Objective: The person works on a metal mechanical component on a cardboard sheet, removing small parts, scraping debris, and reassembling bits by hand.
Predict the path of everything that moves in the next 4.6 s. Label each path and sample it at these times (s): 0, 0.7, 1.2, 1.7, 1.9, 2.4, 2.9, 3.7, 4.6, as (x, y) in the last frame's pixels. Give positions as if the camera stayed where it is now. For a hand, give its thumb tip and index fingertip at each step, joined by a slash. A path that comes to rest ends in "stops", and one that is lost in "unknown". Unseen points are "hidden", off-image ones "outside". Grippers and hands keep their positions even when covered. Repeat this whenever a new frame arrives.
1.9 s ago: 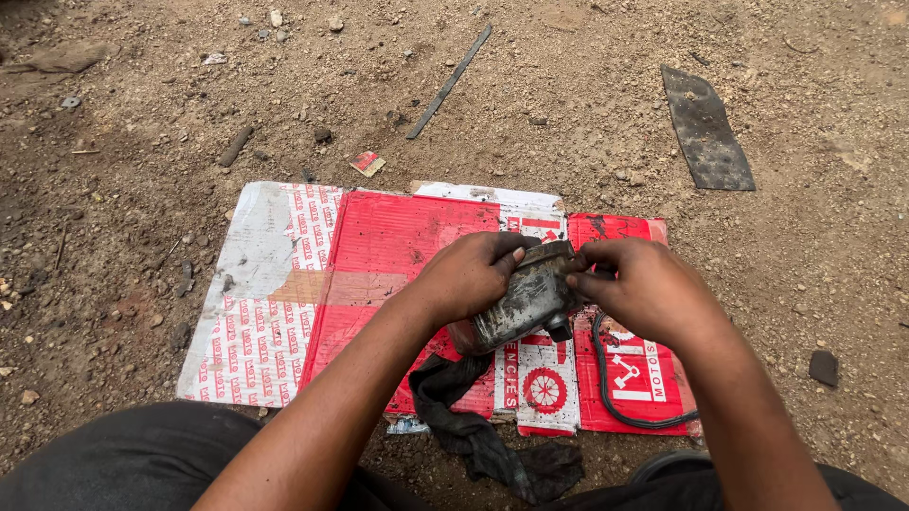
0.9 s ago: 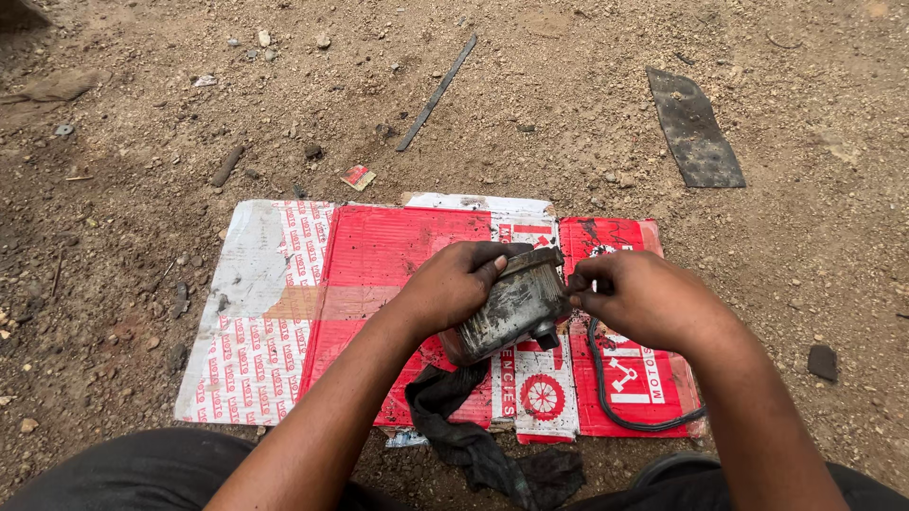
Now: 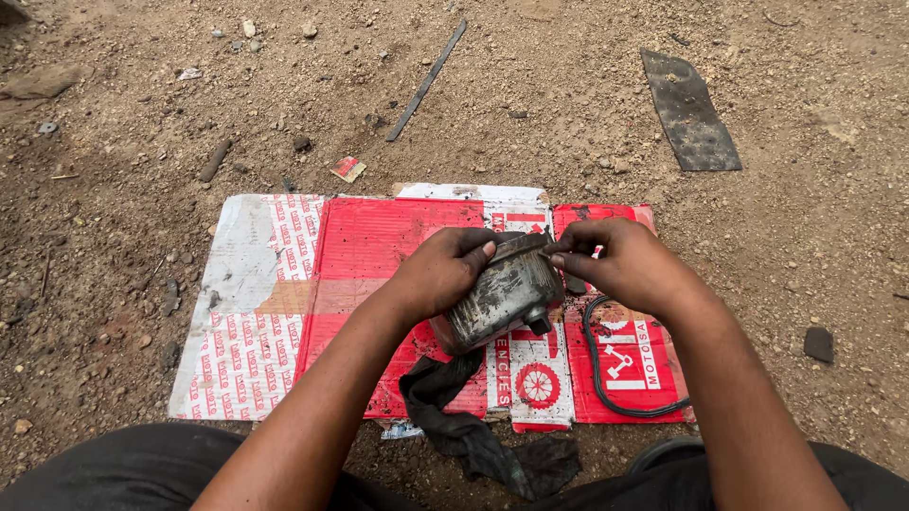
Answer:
grimy metal valve cover: (500, 297) (469, 280) (459, 312) (459, 310) (459, 308) (462, 305) (462, 305) (455, 326) (404, 348)
small flat scraper blade: (548, 254) (615, 219) (543, 292) (516, 295) (505, 308) (508, 320) (510, 309) (570, 281) (589, 347)
left hand: (492, 248)/(497, 240) (449, 228)/(458, 236) (445, 252)/(447, 252) (443, 248)/(449, 245) (445, 247)/(447, 247) (446, 241)/(449, 244) (447, 243)/(442, 255) (414, 267)/(409, 270) (383, 274)/(381, 292)
right hand: (556, 265)/(560, 260) (622, 234)/(618, 219) (563, 290)/(555, 264) (546, 319)/(531, 290) (517, 329)/(520, 301) (524, 335)/(531, 335) (526, 327)/(527, 318) (571, 300)/(584, 285) (588, 360)/(601, 353)

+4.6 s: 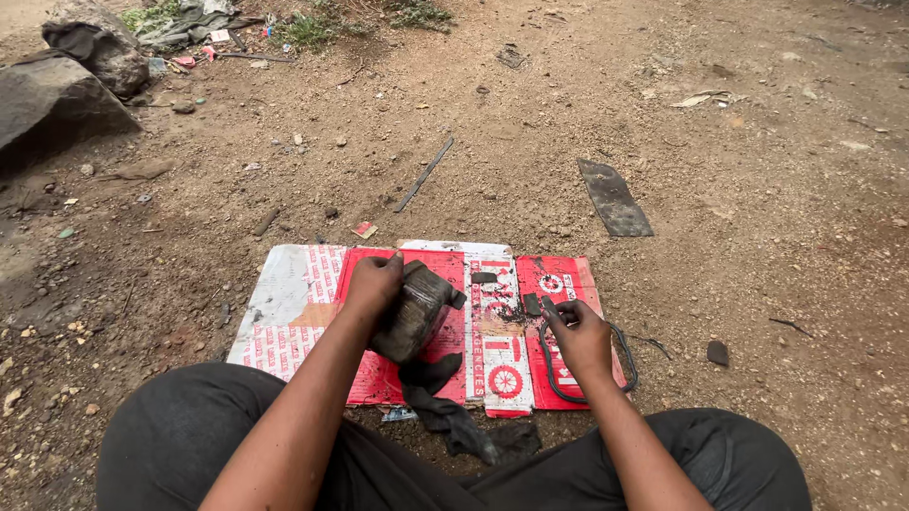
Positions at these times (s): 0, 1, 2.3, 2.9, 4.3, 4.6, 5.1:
grimy metal valve cover: (415, 311) (485, 290) (520, 277) (519, 276) (510, 273) (510, 275) (513, 268)
small flat scraper blade: (548, 307) (546, 295) hidden (569, 264) hidden hidden hidden
left hand: (403, 252)/(399, 271) (538, 362)/(515, 330) (509, 313)/(519, 297) (496, 292)/(508, 280) (507, 289)/(515, 282) (508, 291)/(516, 280) (500, 279)/(506, 269)
right hand: (547, 314)/(558, 313) (541, 306)/(551, 279) (527, 297)/(529, 300) (579, 268)/(576, 273) (535, 259)/(544, 272) (532, 269)/(545, 278) (532, 275)/(540, 287)

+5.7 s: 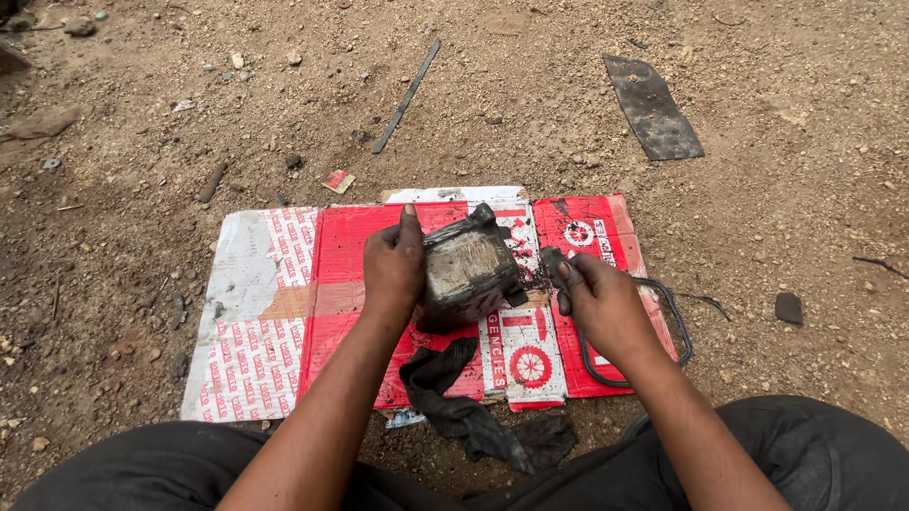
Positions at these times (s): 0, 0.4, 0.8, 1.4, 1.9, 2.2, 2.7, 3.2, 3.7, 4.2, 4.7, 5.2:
grimy metal valve cover: (466, 270) (471, 273) (484, 281) (491, 287) (485, 282) (484, 284) (483, 289) (485, 288) (458, 265) (459, 267) (462, 225) (372, 201)
small flat scraper blade: (550, 261) (532, 272) (518, 299) (506, 306) (525, 297) (527, 301) (522, 295) (495, 327) (597, 254) (593, 251) (573, 253) (576, 249)
left hand: (412, 209)/(416, 257) (409, 224)/(419, 258) (427, 237)/(438, 273) (438, 243)/(443, 275) (426, 242)/(438, 275) (424, 242)/(436, 275) (429, 243)/(439, 276) (431, 246)/(438, 274) (387, 224)/(412, 257) (386, 199)/(411, 236) (416, 210)/(434, 218) (280, 136)/(315, 139)
right hand: (561, 265)/(562, 280) (542, 280)/(538, 293) (518, 309)/(522, 312) (512, 322)/(524, 325) (526, 309)/(530, 320) (527, 312)/(529, 323) (531, 314)/(539, 312) (509, 347)/(512, 331) (602, 266)/(603, 285) (594, 260)/(596, 287) (575, 264)/(579, 285) (578, 262)/(577, 285)

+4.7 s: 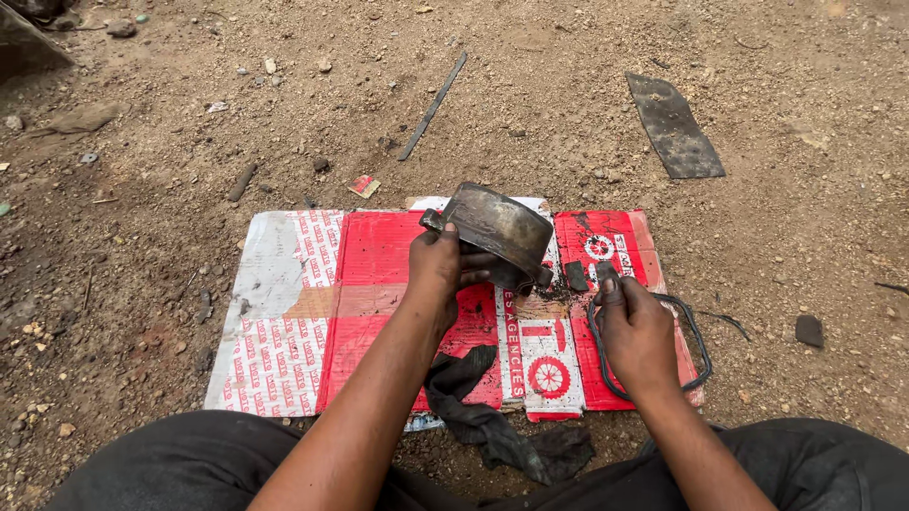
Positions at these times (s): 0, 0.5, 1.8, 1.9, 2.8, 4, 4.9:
grimy metal valve cover: (493, 238) (411, 213) (426, 201) (439, 242) (486, 288) (510, 316) (506, 318)
small flat scraper blade: (605, 271) (608, 268) (612, 269) (616, 267) (595, 274) (564, 293) (554, 291)
left hand: (449, 222)/(464, 230) (328, 147)/(360, 151) (328, 185)/(364, 196) (362, 213)/(377, 237) (499, 226)/(495, 241) (566, 270)/(529, 278) (568, 267)/(540, 271)
right hand: (607, 283)/(610, 304) (610, 281)/(608, 304) (614, 280)/(608, 304) (618, 277)/(611, 302) (592, 293)/(595, 310) (572, 306)/(577, 298) (566, 306)/(572, 298)

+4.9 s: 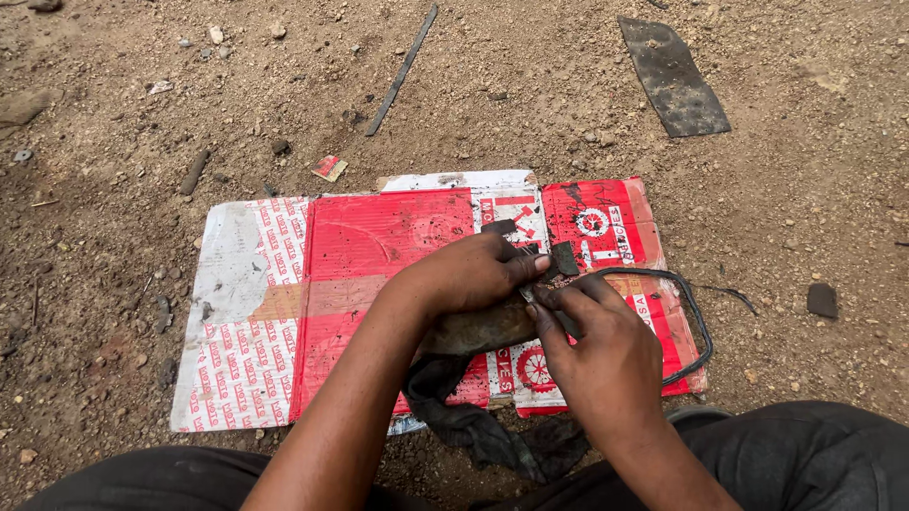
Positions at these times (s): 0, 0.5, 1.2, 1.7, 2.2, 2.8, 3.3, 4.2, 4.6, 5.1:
grimy metal valve cover: (480, 321) (471, 312) (474, 313) (478, 316) (476, 324) (487, 322) (474, 292) (491, 307) stops
small flat scraper blade: (527, 295) (527, 314) (534, 300) (521, 296) (523, 304) (550, 297) (530, 309) (538, 287) (541, 278) (541, 271)
left hand: (546, 265)/(519, 265) (533, 257)/(512, 269) (534, 265)/(498, 266) (539, 263)/(517, 271) (544, 266)/(519, 278) (551, 274)/(529, 292) (514, 221)/(484, 242) (533, 236)/(526, 229) (535, 241)/(519, 256) (528, 244)/(516, 253)
right hand: (541, 313)/(549, 303) (535, 332)/(547, 317) (542, 317)/(551, 310) (534, 316)/(544, 300) (536, 326)/(540, 308) (558, 313)/(571, 310) (539, 326)/(541, 314) (491, 348)/(507, 352) (553, 292)/(557, 308) (556, 287)/(556, 304)

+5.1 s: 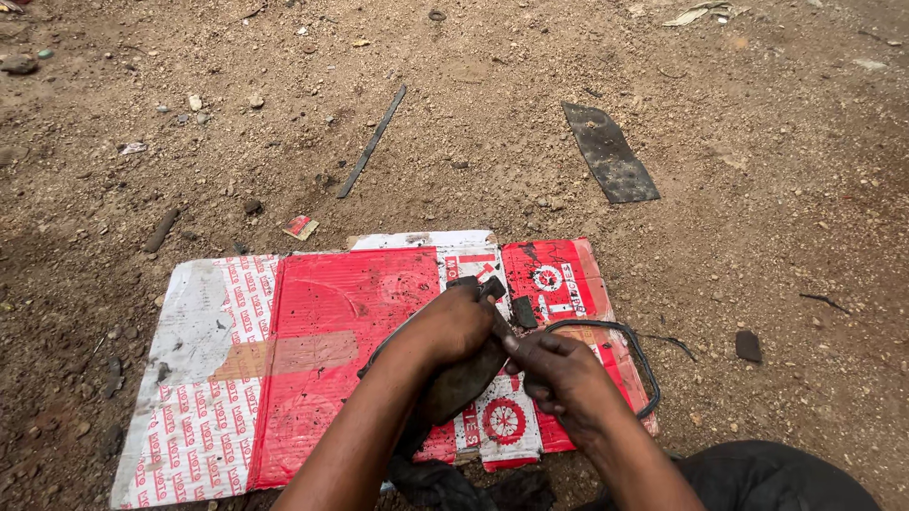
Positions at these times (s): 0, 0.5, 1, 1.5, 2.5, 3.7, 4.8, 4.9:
grimy metal valve cover: (457, 369) (463, 361) (433, 341) (471, 322) (481, 405) (476, 394) (471, 373) (472, 367)
small flat scraper blade: (503, 329) (489, 347) (476, 350) (510, 342) (509, 346) (513, 346) (513, 339) (509, 339)
left hand: (489, 303)/(478, 311) (505, 301)/(495, 301) (428, 287)/(418, 297) (434, 316)/(413, 304) (510, 342)/(496, 341) (480, 325)/(469, 335) (450, 317)/(450, 316) (451, 309)/(447, 313)
right hand: (517, 344)/(517, 360) (504, 361)/(506, 371) (484, 365)/(486, 351) (517, 357)/(520, 344) (519, 364)/(516, 360) (529, 364)/(535, 364) (523, 352)/(529, 350) (521, 354)/(525, 348)

